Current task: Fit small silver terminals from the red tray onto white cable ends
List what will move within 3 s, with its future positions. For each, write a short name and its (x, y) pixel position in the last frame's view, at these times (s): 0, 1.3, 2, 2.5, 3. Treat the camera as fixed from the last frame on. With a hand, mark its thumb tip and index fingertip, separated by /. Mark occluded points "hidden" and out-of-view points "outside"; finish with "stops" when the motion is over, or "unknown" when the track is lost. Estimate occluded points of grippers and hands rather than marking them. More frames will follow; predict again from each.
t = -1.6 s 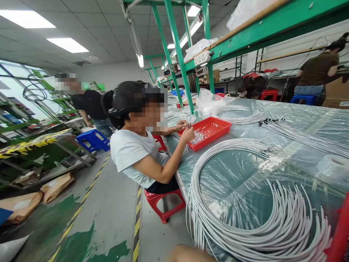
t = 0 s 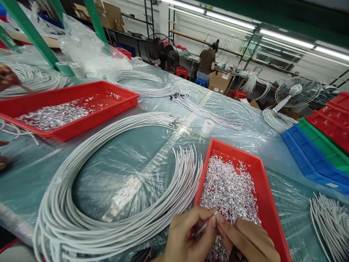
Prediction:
black thread snips: (236, 255) (239, 209) stops
white cable: (202, 229) (203, 223) (205, 221) (218, 222) (219, 222)
left hand: (213, 219)/(217, 222) (215, 217)/(219, 223) (215, 218)/(222, 219) (216, 222)/(225, 225) (217, 222)/(226, 224)
right hand: (224, 226)/(219, 216) (220, 215)/(213, 213) (222, 222)/(220, 220) (225, 226)/(224, 225) (224, 225)/(225, 226)

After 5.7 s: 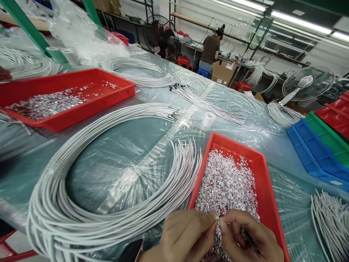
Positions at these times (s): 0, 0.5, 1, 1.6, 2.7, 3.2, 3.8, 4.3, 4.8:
black thread snips: hidden (249, 231) (253, 216) (241, 207) (237, 206) (239, 206) (241, 208) (241, 208) (246, 215)
white cable: (216, 218) (216, 215) (213, 207) (212, 201) (218, 217) (217, 215) (219, 217) (219, 219) (222, 228)
left hand: (214, 222)/(217, 228) (211, 220)/(218, 221) (208, 213)/(216, 207) (216, 197)/(213, 210) (220, 211)/(212, 224) (218, 210)/(212, 223) (219, 210)/(214, 224) (223, 212)/(214, 225) (223, 227)/(217, 235)

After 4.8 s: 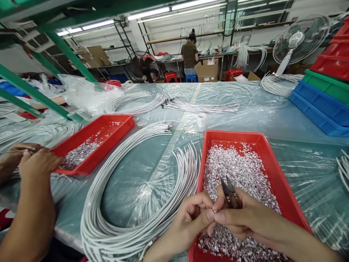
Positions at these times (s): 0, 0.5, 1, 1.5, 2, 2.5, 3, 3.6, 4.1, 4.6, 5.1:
white cable: (213, 212) (213, 208) (215, 207) (218, 208) (218, 208) (214, 202) (216, 205) (217, 219) (216, 218) (215, 217) (215, 225)
left hand: (214, 211)/(214, 219) (215, 207)/(220, 217) (217, 205)/(223, 216) (218, 206)/(224, 213) (221, 207)/(226, 212) (214, 201)/(222, 212) (215, 205)/(224, 219) (216, 213)/(214, 233) (216, 211)/(213, 228) (215, 211)/(211, 227) (216, 215)/(212, 239)
right hand: (214, 214)/(220, 208) (216, 212)/(221, 205) (217, 209)/(222, 203) (222, 215)/(225, 207) (222, 215)/(226, 205) (215, 206)/(219, 200) (215, 206)/(219, 205) (220, 223)/(223, 215) (219, 224)/(222, 216) (215, 222)/(222, 216) (224, 228)/(221, 224)

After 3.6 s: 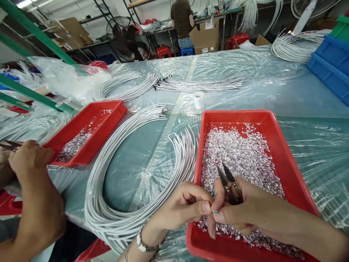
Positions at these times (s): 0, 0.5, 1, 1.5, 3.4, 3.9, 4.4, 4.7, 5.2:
black thread snips: (231, 186) (230, 186) (232, 185) (230, 188) (332, 179) (328, 182) (320, 189) (334, 196) (278, 205)
white cable: hidden hidden hidden hidden hidden hidden (207, 168) (239, 187) (232, 191)
left hand: (212, 206)/(210, 224) (212, 203)/(209, 219) (211, 204)/(207, 218) (212, 208)/(208, 231) unknown
right hand: (216, 217)/(220, 207) (214, 219)/(219, 209) (211, 216)/(219, 209) (221, 218)/(218, 216) (301, 178)/(302, 164) (307, 181)/(306, 167) (296, 186)/(290, 172) (302, 187)/(299, 164) (263, 207)/(243, 185)

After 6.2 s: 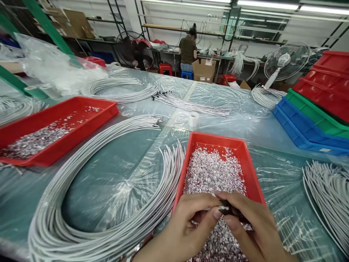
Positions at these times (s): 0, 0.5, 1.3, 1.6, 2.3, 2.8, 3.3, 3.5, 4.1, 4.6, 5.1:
black thread snips: (233, 211) (232, 211) (232, 214) (232, 217) (229, 213) (231, 215) (234, 213) (257, 209) (246, 221) (247, 220) (248, 219)
white cable: (219, 208) (221, 209) (221, 211) (221, 215) (218, 211) (219, 212) (214, 208) (214, 204) (222, 207) (174, 207) (176, 207)
left hand: (217, 212)/(231, 205) (219, 212)/(229, 214) (218, 213)/(232, 208) (218, 219)/(233, 212) (216, 216)/(223, 218) (219, 215)/(221, 227) (210, 210)/(219, 210) (212, 207)/(219, 216) (216, 213)/(223, 224) (221, 218)/(225, 227) (226, 222)/(227, 229)
right hand: (225, 217)/(217, 196) (225, 217)/(218, 195) (222, 220)/(216, 195) (222, 225)/(218, 197) (224, 223)/(218, 199) (221, 218)/(215, 199) (224, 216)/(213, 205) (227, 213)/(225, 196) (243, 211)/(224, 205) (243, 221)/(226, 212) (238, 222)/(233, 222)

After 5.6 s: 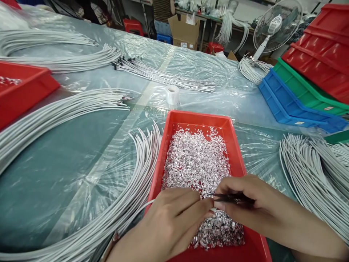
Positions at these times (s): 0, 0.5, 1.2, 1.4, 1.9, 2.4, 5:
black thread snips: (233, 199) (246, 194) (233, 208) (233, 209) (233, 208) (235, 210) (275, 176)
white cable: (149, 203) (202, 206) (199, 195) (199, 196) (199, 196) (200, 196) hidden
left hand: (208, 210)/(212, 211) (200, 206)/(211, 206) (198, 198)/(198, 225) (198, 198)/(198, 224) (198, 197)/(205, 213) (198, 197)/(208, 203) (113, 258)/(122, 258)
right hand: (216, 203)/(225, 212) (217, 202)/(211, 198) (206, 200)/(208, 209) (207, 200)/(208, 211) (210, 206)/(209, 211) (210, 206)/(210, 214) (260, 170)/(257, 171)

